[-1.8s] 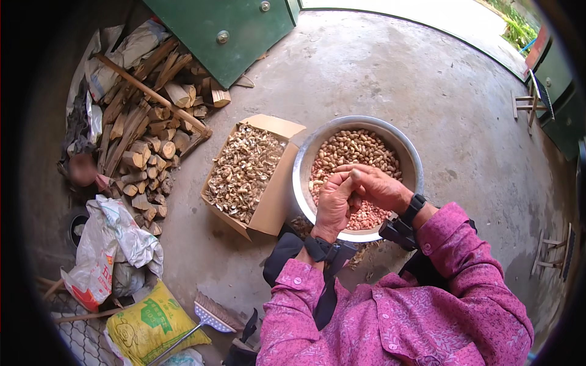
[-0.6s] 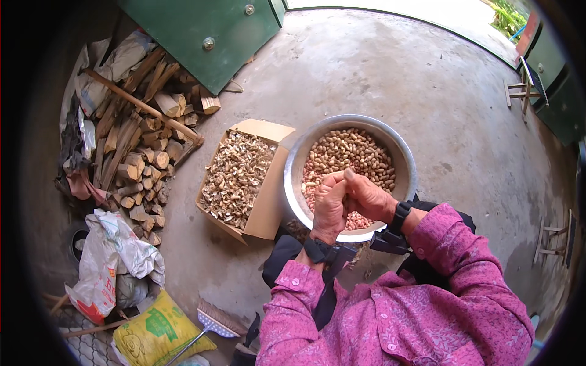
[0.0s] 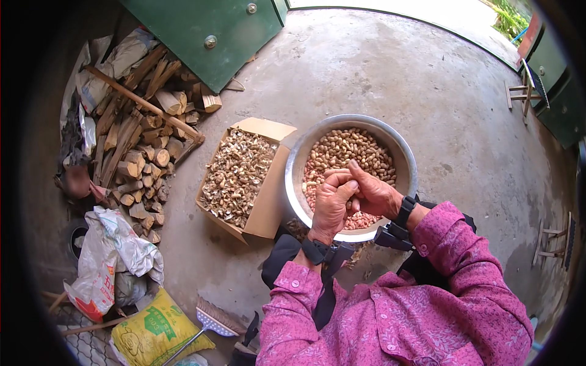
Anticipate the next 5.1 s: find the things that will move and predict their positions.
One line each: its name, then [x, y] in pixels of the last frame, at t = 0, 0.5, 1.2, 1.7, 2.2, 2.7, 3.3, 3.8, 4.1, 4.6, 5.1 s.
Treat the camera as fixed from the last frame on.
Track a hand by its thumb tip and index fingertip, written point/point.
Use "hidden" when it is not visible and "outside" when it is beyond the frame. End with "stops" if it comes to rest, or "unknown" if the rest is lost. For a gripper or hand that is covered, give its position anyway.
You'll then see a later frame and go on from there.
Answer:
peanut pod: [347, 176] [349, 174] [352, 171] [351, 176] [353, 177] [352, 180] [353, 179] [349, 176] [349, 179] [354, 179] [358, 167]
left hand: [353, 179]/[355, 180] [348, 187]/[352, 187] [354, 173]/[352, 174] [351, 179]/[352, 181] [352, 178]/[353, 182] [349, 181]/[354, 184] [340, 173]/[349, 176] [341, 177]/[346, 182] [342, 179]/[347, 185] [341, 184]/[346, 186] [339, 181]/[338, 175]
right hand: [351, 162]/[330, 186] [343, 192]/[325, 192] [359, 153]/[347, 172] [353, 170]/[361, 179] [355, 171]/[362, 179] [353, 173]/[363, 182] [361, 156]/[356, 165] [356, 167]/[354, 188] [353, 171]/[356, 193] [357, 171]/[367, 189] [365, 165]/[361, 177]

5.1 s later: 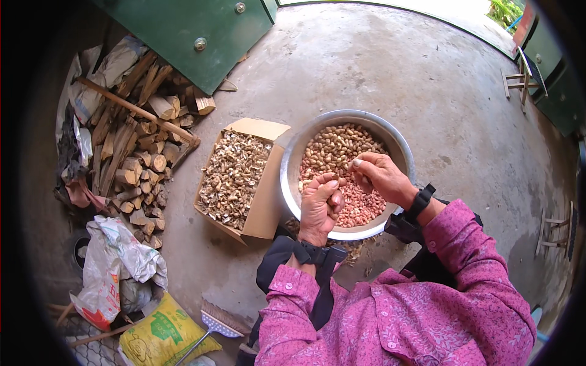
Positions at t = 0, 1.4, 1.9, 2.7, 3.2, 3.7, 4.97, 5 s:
handful of unshelled peanuts: hidden hidden hidden [340, 204] [340, 206] [335, 206] [340, 217] [340, 216]
left hand: [333, 181]/[332, 175] [348, 186]/[354, 196] [342, 180]/[351, 188] [336, 177]/[345, 187] [334, 177]/[347, 186] [319, 177]/[338, 185] [322, 176]/[348, 188] [323, 176]/[348, 188]
right hand: [359, 163]/[355, 176] [348, 176]/[358, 183] [346, 170]/[357, 178] [357, 153]/[351, 161] [344, 182]/[339, 183] [348, 167]/[345, 174] [340, 198]/[343, 196] [340, 198]/[344, 196]

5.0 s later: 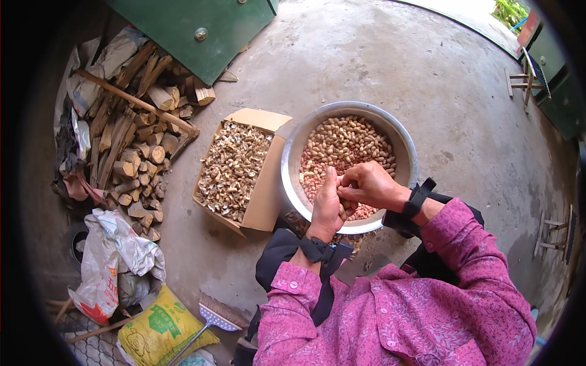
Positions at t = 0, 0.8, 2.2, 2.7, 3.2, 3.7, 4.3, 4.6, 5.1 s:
peanut pod: hidden [346, 175] [334, 187] [343, 187] [344, 185] [344, 183] [341, 181] [336, 177] [343, 175]
left hand: [326, 168]/[352, 181] [341, 176]/[344, 177] [332, 188]/[331, 185] [343, 189]/[345, 188] [346, 191]/[346, 184] [344, 189]/[344, 189] [340, 184]/[339, 181] [327, 178]/[331, 181] [336, 172]/[345, 180]
right hand: [344, 191]/[347, 189] [353, 172]/[347, 173] [338, 183]/[340, 190] [339, 176]/[334, 186] [337, 174]/[340, 189] [338, 174]/[337, 194] [344, 173]/[341, 186] [345, 170]/[345, 178] [349, 172]/[343, 172]

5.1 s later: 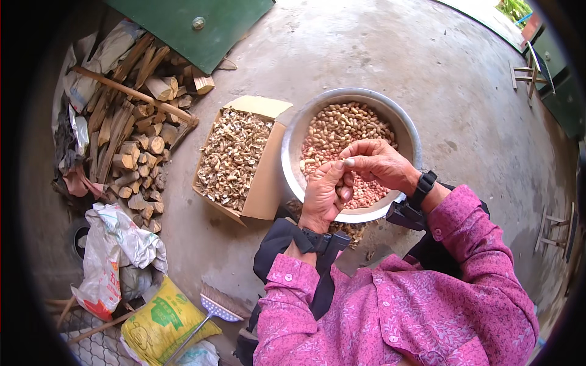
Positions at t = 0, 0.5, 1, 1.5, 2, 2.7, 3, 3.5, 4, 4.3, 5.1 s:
left hand: [338, 159]/[347, 167] [343, 160]/[350, 169] [334, 156]/[355, 162] [326, 153]/[355, 163] [352, 156]/[366, 168] [340, 158]/[344, 164] [341, 157]/[344, 163] [349, 165]/[348, 163] [352, 168]/[351, 162] [355, 166]/[355, 164] [360, 173]/[362, 173]
right hand: [351, 159]/[344, 159] [356, 160]/[350, 161] [363, 154]/[359, 153] [355, 174]/[353, 171] [357, 182]/[358, 184] [354, 170]/[356, 168] [357, 167]/[357, 167] [360, 164]/[358, 165] [353, 160]/[356, 163] [352, 156]/[352, 166] [352, 184]/[351, 182]

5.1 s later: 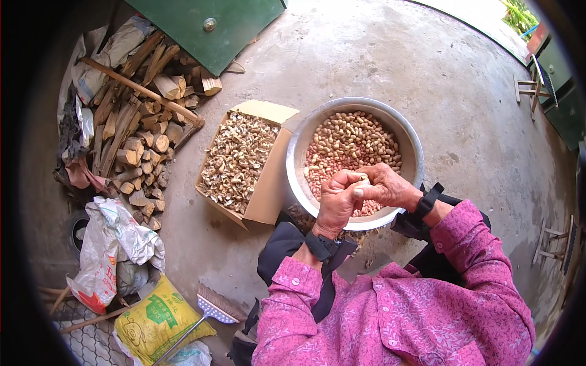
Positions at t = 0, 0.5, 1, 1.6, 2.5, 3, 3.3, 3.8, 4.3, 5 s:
handful of unshelled peanuts: hidden hidden hidden hidden hidden hidden hidden hidden [344, 180] [365, 178]
left hand: [364, 181]/[366, 182] [364, 178]/[366, 176] [357, 175]/[361, 173] [344, 166]/[350, 167] [363, 180]/[363, 170] [348, 189]/[349, 186] [323, 190]/[329, 190] [296, 167]/[306, 170] [318, 151]/[337, 150] [342, 152]/[370, 157]
right hand: [357, 192]/[355, 189] [360, 162]/[355, 184] [360, 167]/[363, 180] [364, 166]/[368, 175] [364, 170]/[359, 172] [346, 153]/[341, 159] [306, 135]/[295, 147] [336, 166]/[332, 166] [352, 192]/[358, 186] [375, 167]/[378, 164]

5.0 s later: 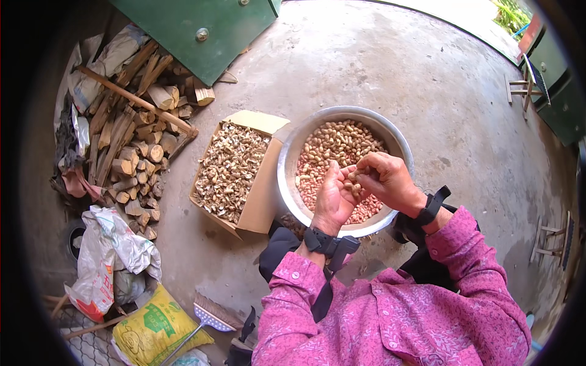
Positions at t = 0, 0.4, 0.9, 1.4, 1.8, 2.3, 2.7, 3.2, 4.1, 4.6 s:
handful of unshelled peanuts: [353, 187] [349, 188] [343, 193] [337, 197] hidden hidden hidden hidden hidden [330, 204]
peanut pod: hidden [351, 174] [345, 174] [339, 175] [339, 179] [340, 183] [340, 186] [344, 187] [345, 179] [340, 177]
left hand: [330, 161]/[358, 166] [324, 164]/[353, 166] [325, 167]/[355, 168] [330, 172]/[339, 171] [334, 179]/[334, 178] [337, 186]/[338, 181] [341, 190]/[344, 184] [342, 191]/[342, 192] [342, 183]/[347, 180] [330, 178]/[338, 180]
right hand: [361, 176]/[365, 173] [359, 175]/[355, 167] [342, 194]/[341, 190] [349, 176]/[344, 177] [346, 177]/[340, 176] [347, 180]/[342, 179] [346, 185]/[341, 182] [350, 184]/[341, 178] [346, 171]/[347, 188] [345, 174]/[346, 186]

